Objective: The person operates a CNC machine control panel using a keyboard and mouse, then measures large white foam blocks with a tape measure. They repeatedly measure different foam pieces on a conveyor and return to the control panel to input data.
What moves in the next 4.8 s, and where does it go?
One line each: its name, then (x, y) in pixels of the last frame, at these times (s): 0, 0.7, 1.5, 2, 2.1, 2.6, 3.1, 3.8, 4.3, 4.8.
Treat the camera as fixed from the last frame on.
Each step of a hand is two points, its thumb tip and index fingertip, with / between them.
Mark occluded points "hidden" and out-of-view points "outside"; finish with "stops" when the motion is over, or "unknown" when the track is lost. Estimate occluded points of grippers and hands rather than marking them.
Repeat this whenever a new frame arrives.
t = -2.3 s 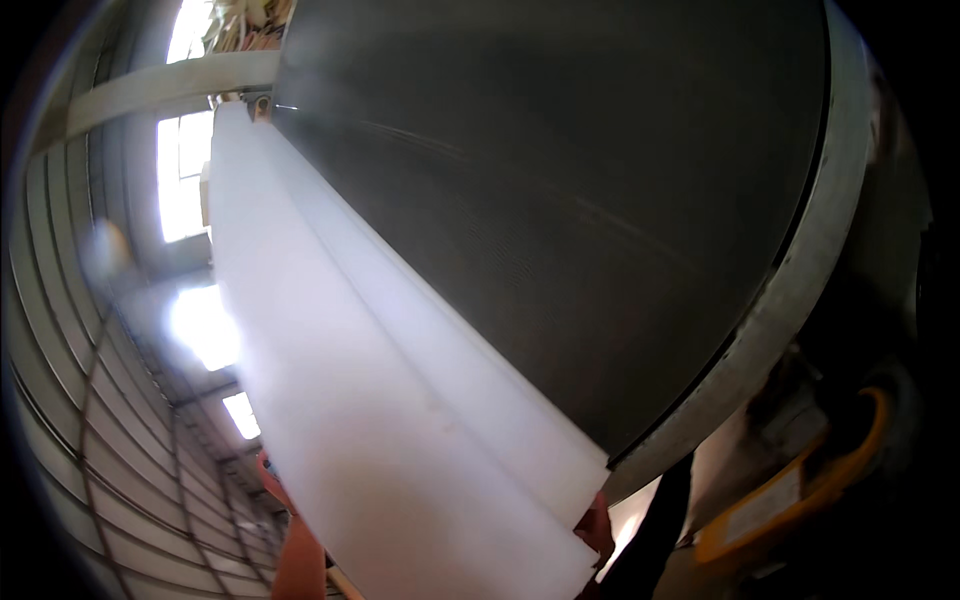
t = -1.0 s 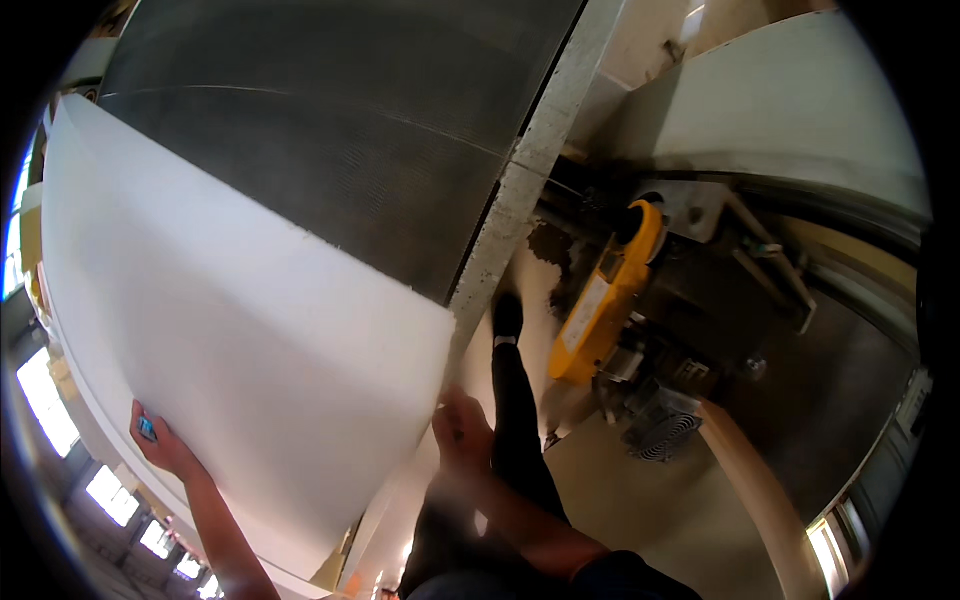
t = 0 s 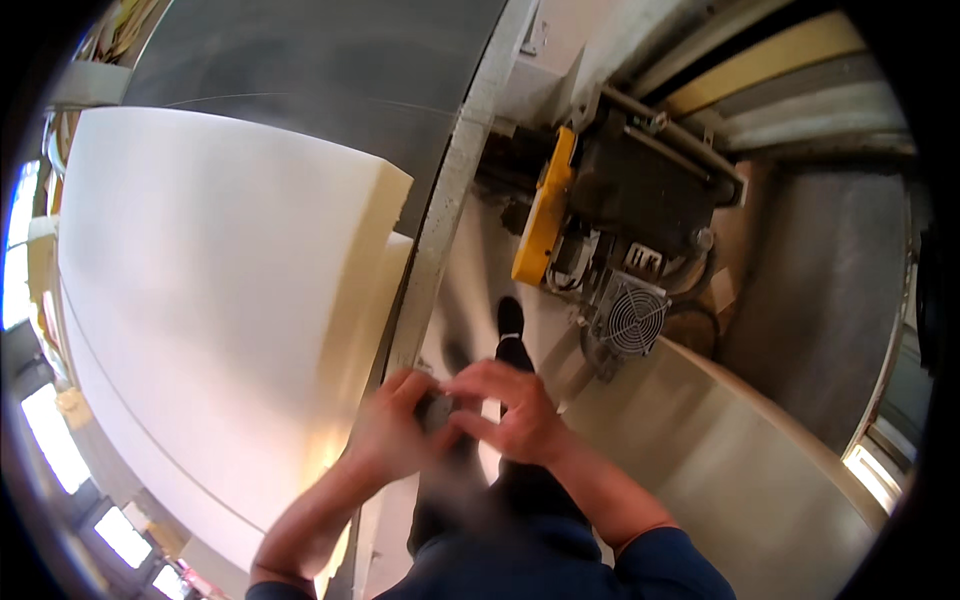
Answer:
blue tape measure: (430, 408) (375, 122) (336, 69) (317, 60) (318, 60) (319, 68) (378, 164) (362, 229) stops
left hand: (454, 419)/(437, 394) (388, 133)/(396, 121) (345, 69)/(331, 71) (339, 65)/(327, 69) (338, 66)/(327, 70) (340, 72)/(330, 78) (382, 149)/(377, 155) (366, 218)/(352, 220) (359, 220)/(349, 223) (354, 229)/(348, 234)
right hand: (457, 416)/(446, 386) (583, 305)/(574, 285) (429, 354)/(429, 344) (438, 345)/(439, 338) stops

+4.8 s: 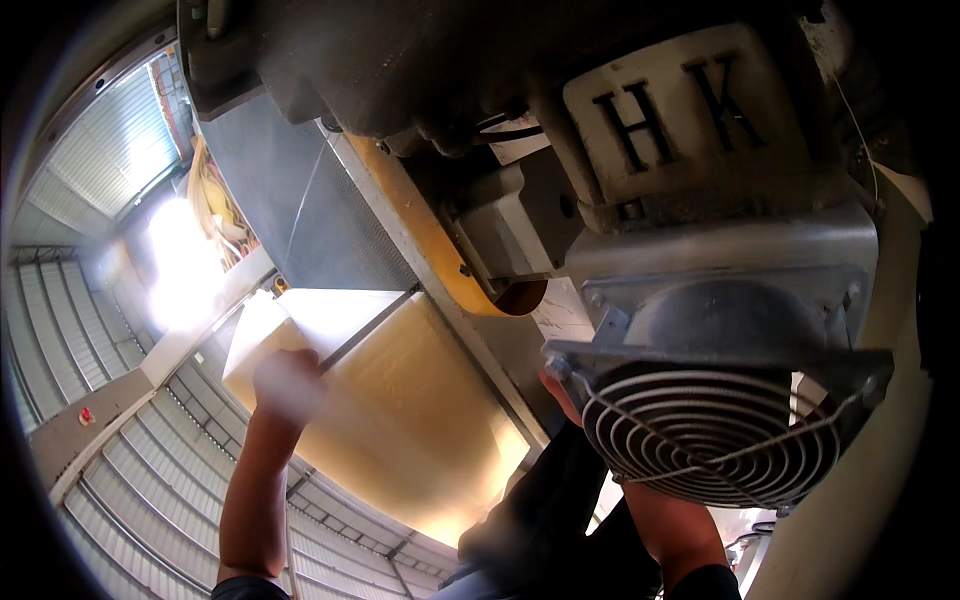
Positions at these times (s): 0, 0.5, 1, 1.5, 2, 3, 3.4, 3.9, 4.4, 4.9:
blue tape measure: (319, 367) (301, 391) (441, 563) outside outside outside outside outside outside outside
left hand: (308, 374)/(310, 378) (293, 397)/(292, 406) (428, 563)/(432, 559) outside outside outside outside outside unknown
right hand: (549, 374)/(551, 355) (571, 379)/(578, 363) (593, 496)/(609, 482) (656, 571)/(671, 562) outside unknown

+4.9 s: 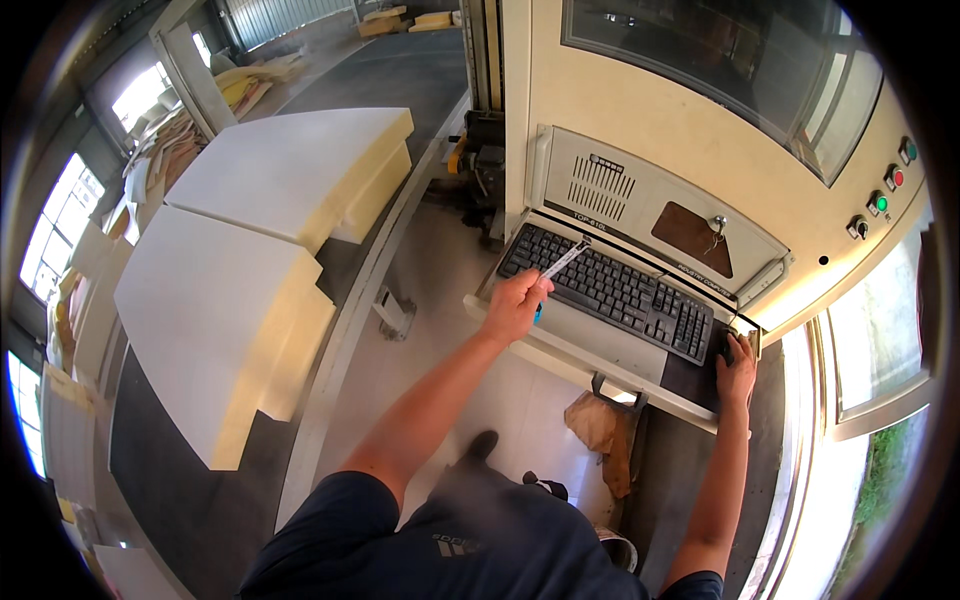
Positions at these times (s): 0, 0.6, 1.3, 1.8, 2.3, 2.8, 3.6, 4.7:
blue tape measure: (537, 306) (537, 306) (536, 306) (512, 323) (336, 238) (339, 163) (388, 113) (387, 111)
left hand: (545, 280)/(546, 292) (545, 280)/(546, 292) (543, 282)/(544, 292) (521, 299)/(532, 308) (346, 227)/(354, 233) (340, 164)/(341, 168) (394, 110)/(390, 110) (393, 116)/(389, 116)

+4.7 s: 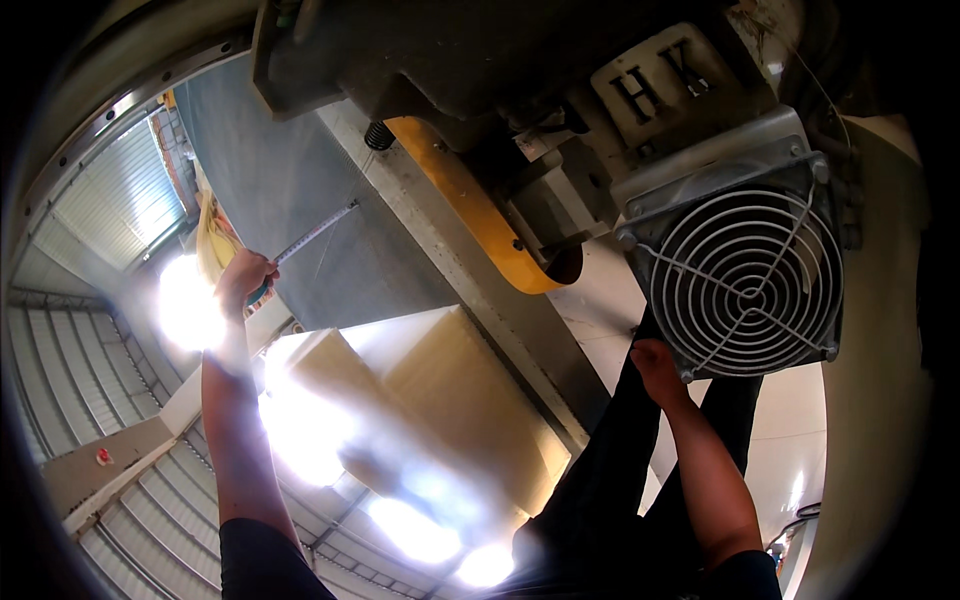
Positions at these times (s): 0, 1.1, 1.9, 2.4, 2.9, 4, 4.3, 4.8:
blue tape measure: (261, 286) (259, 305) (355, 365) (358, 365) (358, 358) (260, 287) (260, 265) (259, 260)
left hand: (273, 263)/(273, 276) (267, 288)/(268, 299) (342, 368)/(342, 372) (346, 369)/(346, 376) (346, 367)/(345, 371) (264, 275)/(261, 287) (268, 246)/(267, 259) (268, 242)/(266, 256)

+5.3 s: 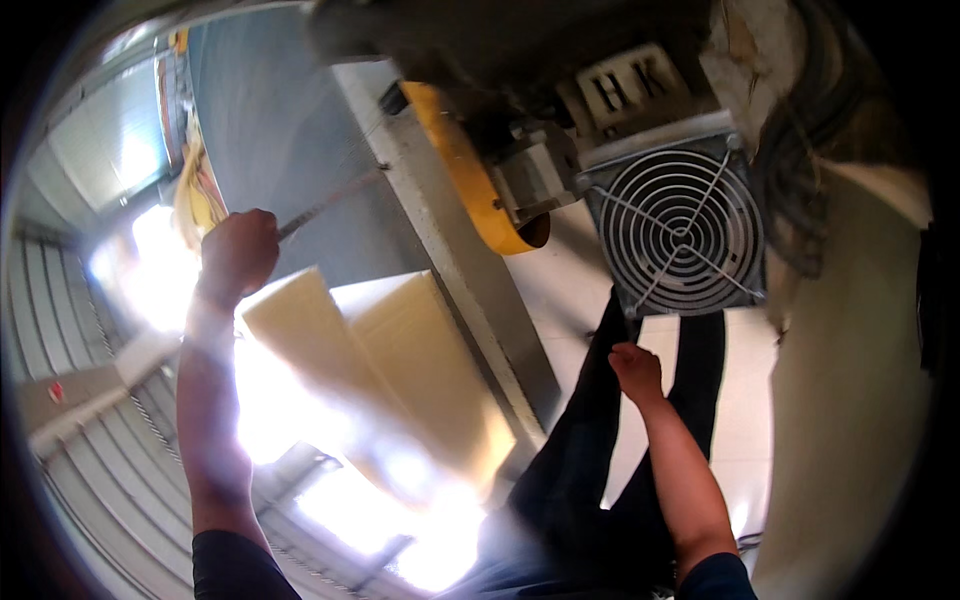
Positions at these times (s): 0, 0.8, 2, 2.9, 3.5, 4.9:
blue tape measure: (276, 237) outside outside outside outside outside
left hand: (264, 244)/(267, 248) outside unknown
right hand: (613, 357)/(619, 348) (658, 499)/(669, 488) unknown

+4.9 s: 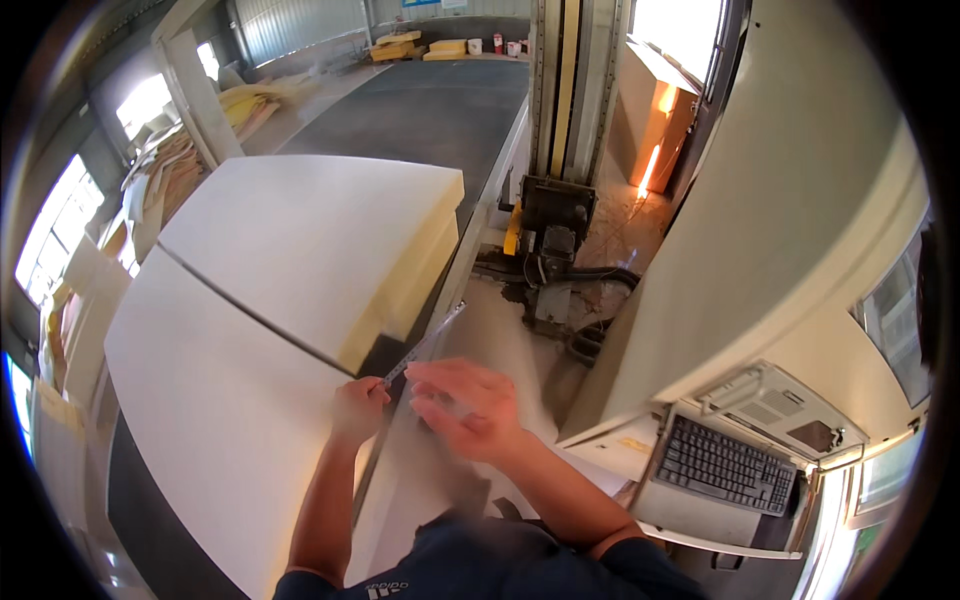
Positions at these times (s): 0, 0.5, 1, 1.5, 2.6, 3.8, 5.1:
blue tape measure: (382, 385) (411, 223) (438, 193) (453, 178) (460, 170) (436, 172) (443, 169)
left hand: (379, 387)/(383, 389) (404, 223)/(406, 224) (453, 173)/(448, 174) (460, 181)/(456, 181) (464, 179)/(462, 178) (440, 177)/(438, 177) (447, 177)/(444, 177)
right hand: (429, 401)/(422, 371) (503, 246)/(503, 238) (530, 276)/(532, 275) (530, 305)/(531, 305) (531, 308)/(532, 310) stops

